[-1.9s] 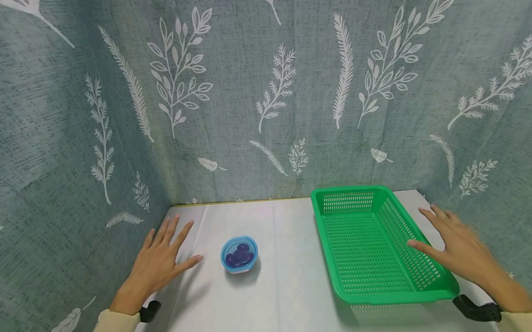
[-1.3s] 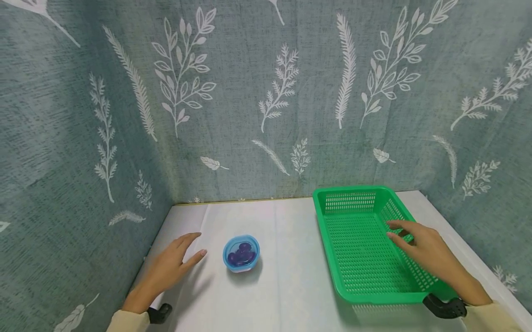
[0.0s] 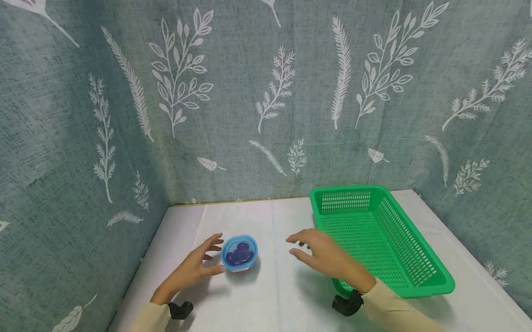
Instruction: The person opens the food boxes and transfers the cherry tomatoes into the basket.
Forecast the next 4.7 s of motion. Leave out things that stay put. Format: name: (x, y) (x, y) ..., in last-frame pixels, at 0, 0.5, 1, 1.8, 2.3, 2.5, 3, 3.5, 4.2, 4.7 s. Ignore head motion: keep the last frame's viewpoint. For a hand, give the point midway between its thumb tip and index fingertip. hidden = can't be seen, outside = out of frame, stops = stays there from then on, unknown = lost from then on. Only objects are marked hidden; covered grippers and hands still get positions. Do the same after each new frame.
left hand: (219, 247) (226, 248) stops
right hand: (281, 246) (256, 257) (247, 267) (240, 269) (239, 268) (240, 268) (240, 266) (240, 263) (239, 265) (243, 262)

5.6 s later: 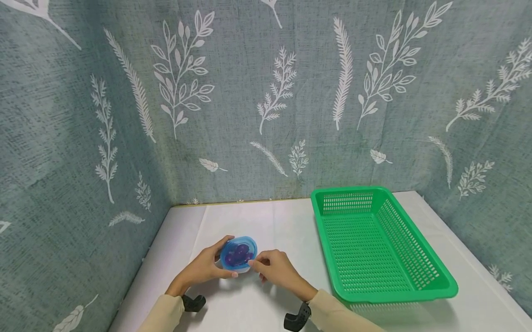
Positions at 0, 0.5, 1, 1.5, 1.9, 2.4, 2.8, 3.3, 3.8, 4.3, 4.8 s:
blue plastic lid: (239, 253) (239, 252) (240, 252) (249, 237) (262, 229) (270, 232) (273, 235) stops
right hand: (244, 264) (242, 265) (242, 264) (251, 251) (263, 242) (270, 243) (272, 244) (276, 244) (268, 244) (254, 247) (248, 240)

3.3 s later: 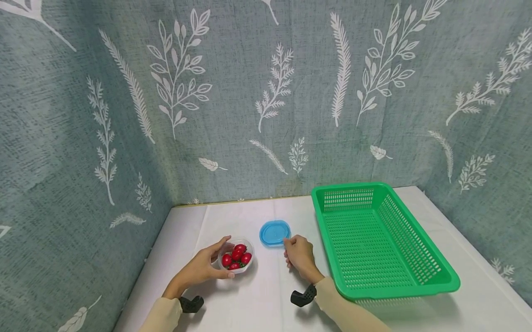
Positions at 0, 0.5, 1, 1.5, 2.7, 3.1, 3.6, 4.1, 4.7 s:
right hand: (278, 242) (269, 243) (256, 245) (249, 239) (230, 256) stops

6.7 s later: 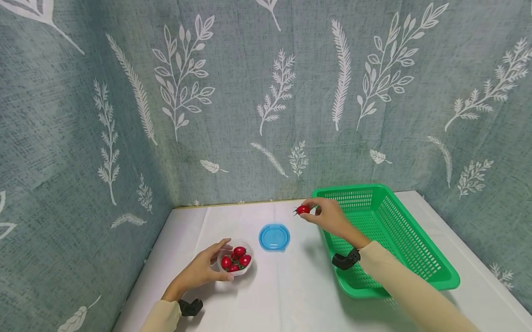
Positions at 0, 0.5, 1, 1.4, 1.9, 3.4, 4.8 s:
red cherry tomato: (303, 210) (328, 204) (345, 202) (353, 204) (357, 209) (352, 226) (352, 226)
right hand: (294, 212) (319, 205) (335, 203) (343, 205) (349, 209) (320, 207) (252, 242)

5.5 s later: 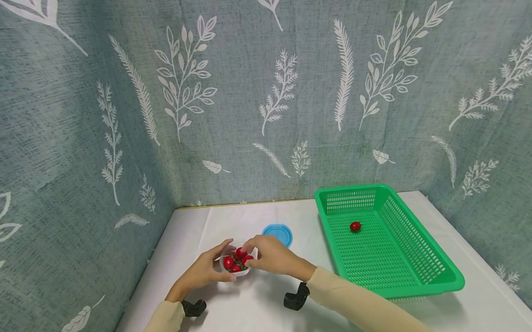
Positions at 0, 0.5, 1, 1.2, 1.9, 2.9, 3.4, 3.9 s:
red cherry tomato: (248, 261) (248, 260) (247, 260) (247, 261) (246, 263) (242, 260) (247, 250) (260, 236)
right hand: (237, 257) (236, 262) (236, 264) (237, 264) (236, 268) (234, 261) (238, 252) (251, 239)

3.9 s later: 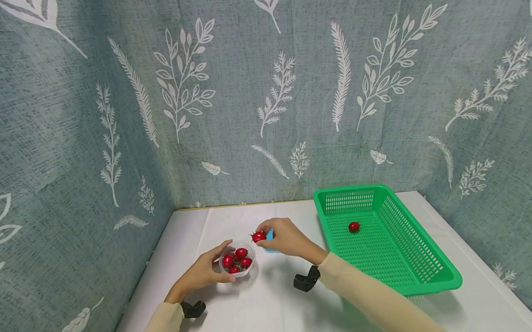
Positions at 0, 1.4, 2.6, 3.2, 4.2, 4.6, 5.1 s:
red cherry tomato: (258, 237) (305, 217) (339, 211) (343, 218) (350, 253) stops
right hand: (250, 240) (296, 219) (328, 212) (334, 219) (330, 215) (318, 213) (301, 216)

